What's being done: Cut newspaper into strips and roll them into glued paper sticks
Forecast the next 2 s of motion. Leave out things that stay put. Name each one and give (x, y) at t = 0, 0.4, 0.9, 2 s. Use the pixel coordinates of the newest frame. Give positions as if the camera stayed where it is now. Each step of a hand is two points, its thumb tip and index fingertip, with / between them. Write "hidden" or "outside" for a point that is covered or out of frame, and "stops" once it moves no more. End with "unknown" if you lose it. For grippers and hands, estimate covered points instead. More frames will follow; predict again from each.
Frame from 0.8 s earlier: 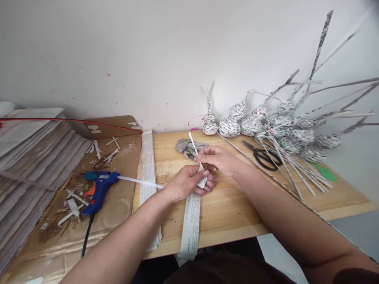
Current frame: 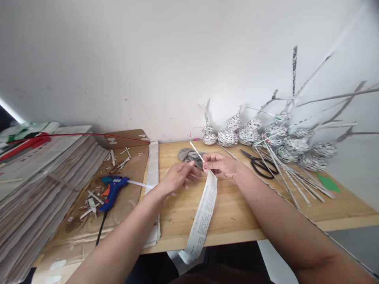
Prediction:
partly rolled newspaper strip: (207, 201) (207, 202) (205, 199) (194, 198)
crumpled grey cloth: (191, 156) (196, 154) (189, 150) (180, 154)
left hand: (195, 163)/(201, 175) (206, 158)/(203, 157) (194, 142)/(193, 147) (208, 180)/(208, 174)
right hand: (203, 165)/(207, 167) (203, 165)/(207, 167) (201, 163)/(206, 164) (193, 166)/(200, 167)

